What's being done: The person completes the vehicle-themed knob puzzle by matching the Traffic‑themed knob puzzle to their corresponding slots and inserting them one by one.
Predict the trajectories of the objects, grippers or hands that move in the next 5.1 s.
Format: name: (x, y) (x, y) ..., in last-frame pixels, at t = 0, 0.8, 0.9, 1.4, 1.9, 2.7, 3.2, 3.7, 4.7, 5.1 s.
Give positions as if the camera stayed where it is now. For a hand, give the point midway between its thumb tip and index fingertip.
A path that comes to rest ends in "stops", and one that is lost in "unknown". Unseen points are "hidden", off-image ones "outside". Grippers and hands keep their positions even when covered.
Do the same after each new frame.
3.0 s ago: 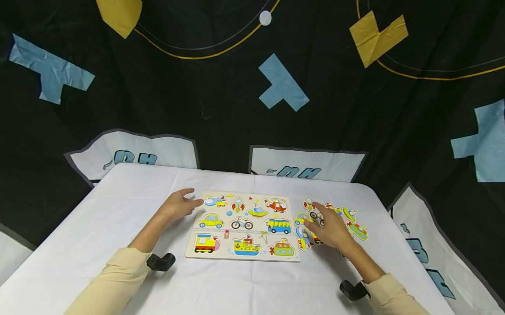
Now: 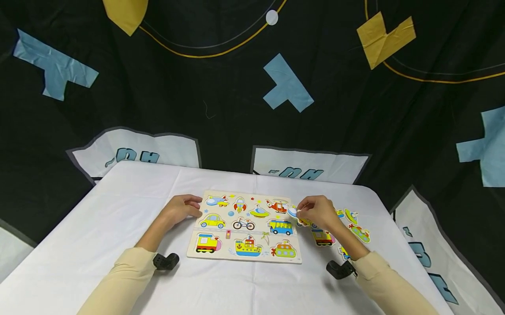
blue and yellow airplane puzzle piece: (296, 214) (264, 205) (260, 203) (243, 201) (227, 203) (216, 202) stops
right hand: (291, 211) (259, 200) (256, 199) (239, 197) (225, 197) (213, 198) (211, 197) (210, 197) (220, 194) (237, 190)

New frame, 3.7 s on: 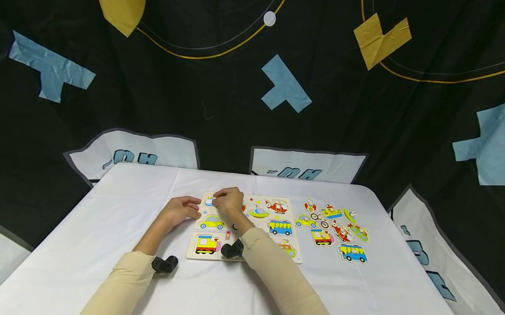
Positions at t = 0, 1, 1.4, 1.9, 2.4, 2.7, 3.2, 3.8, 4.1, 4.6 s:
right hand: (208, 198) (219, 195) (236, 191) (267, 190) (292, 192) (301, 194) (303, 200) (303, 201) (303, 201) (295, 198)

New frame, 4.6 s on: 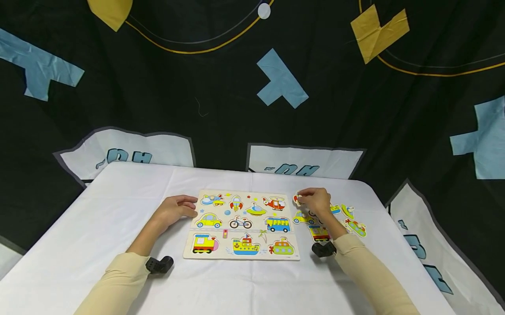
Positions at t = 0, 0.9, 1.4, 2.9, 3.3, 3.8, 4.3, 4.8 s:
red-finned rocket puzzle piece: (298, 200) (259, 204) (243, 204) (236, 204) stops
right hand: (293, 195) (255, 199) (238, 199) (229, 202) (229, 201) (241, 197) (263, 196) (292, 192)

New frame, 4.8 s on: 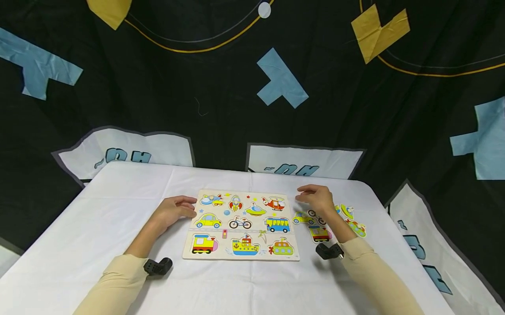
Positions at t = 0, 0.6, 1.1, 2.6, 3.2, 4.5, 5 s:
yellow flying saucer puzzle piece: (347, 212) (347, 212) (347, 212) (346, 211) (334, 204) (272, 207) (260, 210)
right hand: (291, 192) (322, 195) (339, 201) (341, 209) (327, 200) (267, 204) (256, 208)

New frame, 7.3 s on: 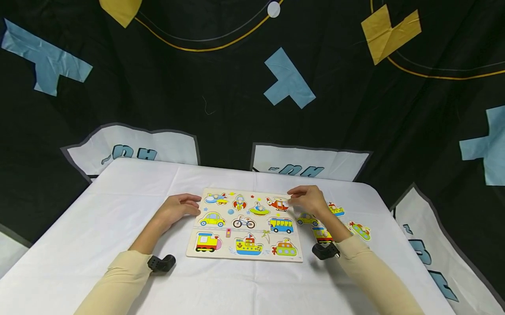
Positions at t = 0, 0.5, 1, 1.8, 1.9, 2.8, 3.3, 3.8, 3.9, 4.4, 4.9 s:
red helicopter puzzle piece: (342, 230) (342, 230) (342, 230) (342, 230) (342, 230) (341, 229) (337, 222) (321, 214) (317, 211) (298, 205) (282, 205)
right hand: (283, 196) (302, 198) (325, 206) (334, 224) (334, 224) (334, 226) (329, 219) (313, 210) (310, 208) (292, 202) (277, 202)

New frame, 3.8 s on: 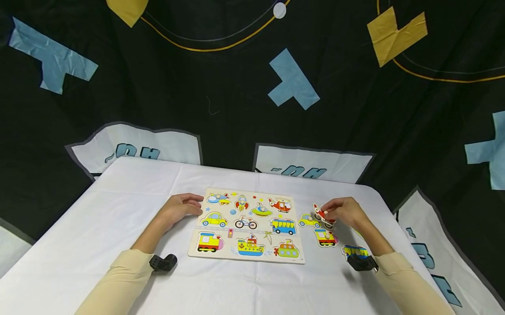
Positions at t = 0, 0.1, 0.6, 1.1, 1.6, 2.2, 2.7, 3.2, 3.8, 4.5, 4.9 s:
red helicopter puzzle piece: (324, 215) (319, 213) (300, 207) (285, 206) (280, 206) stops
right hand: (316, 212) (313, 210) (294, 203) (279, 203) (274, 203) (272, 203) (272, 201) (284, 202) (296, 207) (302, 216) (301, 217)

